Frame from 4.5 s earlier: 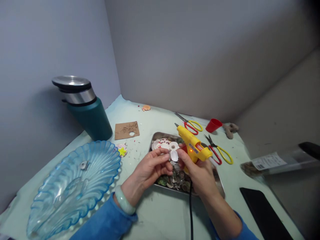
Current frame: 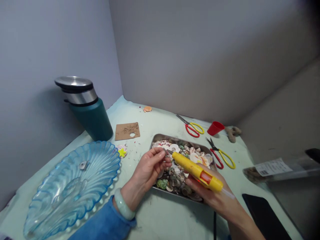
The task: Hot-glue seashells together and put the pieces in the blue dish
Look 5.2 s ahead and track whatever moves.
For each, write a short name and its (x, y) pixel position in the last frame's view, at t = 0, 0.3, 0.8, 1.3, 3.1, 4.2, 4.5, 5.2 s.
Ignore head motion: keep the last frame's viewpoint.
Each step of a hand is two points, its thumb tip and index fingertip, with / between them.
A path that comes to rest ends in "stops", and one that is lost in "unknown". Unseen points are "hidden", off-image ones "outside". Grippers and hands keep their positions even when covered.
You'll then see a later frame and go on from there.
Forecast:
yellow hot glue gun: hidden (200, 164) (190, 172) (204, 173) (235, 167) (201, 174) stops
left hand: (167, 153)/(164, 151) (166, 152)/(165, 152) (166, 153)/(163, 152) (165, 155)/(163, 152) (167, 161)/(165, 155) (172, 162)/(169, 159) (170, 159)/(167, 156) (170, 160)/(169, 157)

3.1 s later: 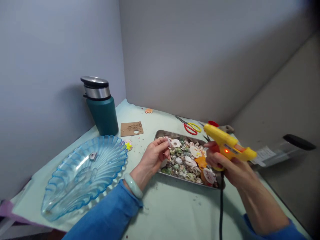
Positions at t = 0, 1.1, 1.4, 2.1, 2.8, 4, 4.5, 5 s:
yellow hot glue gun: (227, 145) (201, 153) (200, 153) (200, 155) (201, 153) (190, 159) (189, 160) (186, 160)
small white seashell: (169, 141) (170, 142) (171, 142) (171, 142) (171, 142) (164, 139) (162, 137) (159, 136)
left hand: (173, 143)/(169, 141) (176, 144)/(173, 143) (174, 143)/(171, 142) (174, 143)/(173, 142) (175, 144)/(172, 144) (168, 139)/(165, 138) (165, 137)/(163, 137) (162, 136)/(160, 135)
right hand: (215, 150)/(206, 146) (191, 159)/(189, 163) (189, 160)/(187, 162) (189, 162)/(188, 163) (189, 160)/(188, 162) (194, 166)/(195, 160) (169, 155)/(169, 157) (170, 147)/(169, 152)

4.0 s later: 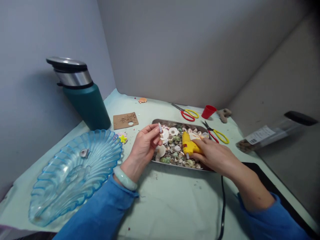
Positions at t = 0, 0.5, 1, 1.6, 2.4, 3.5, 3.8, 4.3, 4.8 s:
small white seashell: (160, 127) (157, 125) (154, 125) (166, 132) (168, 133) (173, 139) (174, 140) (175, 143) (174, 143)
small white seashell: hidden hidden (165, 136) (176, 134) (175, 131) (176, 137) (176, 138) (178, 141) (176, 141)
left hand: (164, 127)/(161, 127) (161, 125)/(159, 125) (158, 124)/(155, 124) (169, 131)/(168, 130) (171, 130)/(171, 131) (176, 135)/(177, 136) (176, 136)/(176, 138) (178, 138)/(176, 141) (178, 138)/(174, 142)
right hand: (193, 152)/(194, 146) (167, 144)/(167, 146) (167, 136)/(167, 141) (175, 137)/(171, 135) (174, 132)/(175, 129) (177, 138)/(177, 134) (177, 139)/(180, 136) (178, 143)/(181, 140) (177, 143)/(180, 141)

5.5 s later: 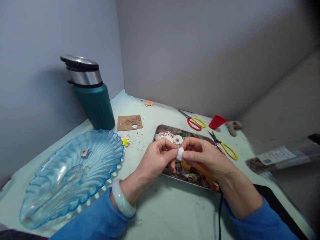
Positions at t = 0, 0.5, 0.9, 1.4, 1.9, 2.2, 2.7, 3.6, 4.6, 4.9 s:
small white seashell: (178, 155) (175, 147) (174, 146) (176, 144) (175, 145) (175, 144) stops
small white seashell: (181, 153) (176, 146) (175, 146) (178, 143) (176, 143) stops
left hand: (183, 150)/(178, 153) (177, 143)/(173, 143) (175, 144)/(171, 143) (178, 143)/(175, 141) (180, 145)/(172, 143) (182, 147)/(177, 140) (181, 143)/(176, 141) (178, 145)/(176, 143) (180, 144)/(178, 139) (177, 143)/(177, 139)
right hand: (182, 155)/(183, 152) (177, 150)/(174, 143) (173, 152)/(170, 144) (180, 147)/(172, 138) (181, 144)/(176, 143) (182, 143)/(177, 141) (180, 145)/(176, 142) (180, 147)/(177, 145) (182, 145)/(180, 145) (183, 146)/(179, 146)

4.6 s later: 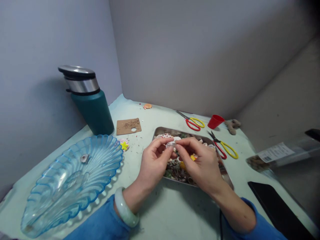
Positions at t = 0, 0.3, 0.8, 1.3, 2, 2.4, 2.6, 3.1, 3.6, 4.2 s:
left hand: (176, 146)/(175, 140) (174, 145)/(174, 141) (174, 146)/(174, 142) (176, 146)/(174, 138) (173, 144)/(172, 144) (175, 146)/(173, 146) (175, 147)/(174, 147) (177, 147)/(177, 143) (178, 146)/(178, 140) (179, 148)/(176, 140)

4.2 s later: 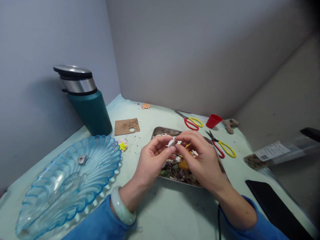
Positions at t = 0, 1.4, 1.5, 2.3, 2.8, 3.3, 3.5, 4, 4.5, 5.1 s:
small white seashell: (171, 143) (171, 146) (171, 146) (176, 146) (180, 143) (172, 144) (172, 144) (167, 143) (167, 144) (169, 145)
small white seashell: (172, 142) (172, 145) (172, 145) (177, 144) (181, 141) (173, 143) (173, 142) (168, 142) stops
left hand: (177, 147)/(174, 140) (172, 147)/(174, 144) (173, 146)/(174, 142) (174, 146)/(173, 143) (174, 146)/(173, 145) (177, 147)/(173, 141) (177, 147)/(174, 139) (171, 143)/(170, 140) (172, 144)/(172, 141) (174, 146)/(176, 141)
right hand: (180, 145)/(176, 142) (179, 147)/(173, 149) (179, 145)/(174, 145) (178, 143)/(178, 146) (179, 145)/(177, 143) (177, 144)/(177, 147) (178, 144)/(176, 147) (173, 147)/(174, 145) (174, 147)/(172, 143) (177, 147)/(174, 147)

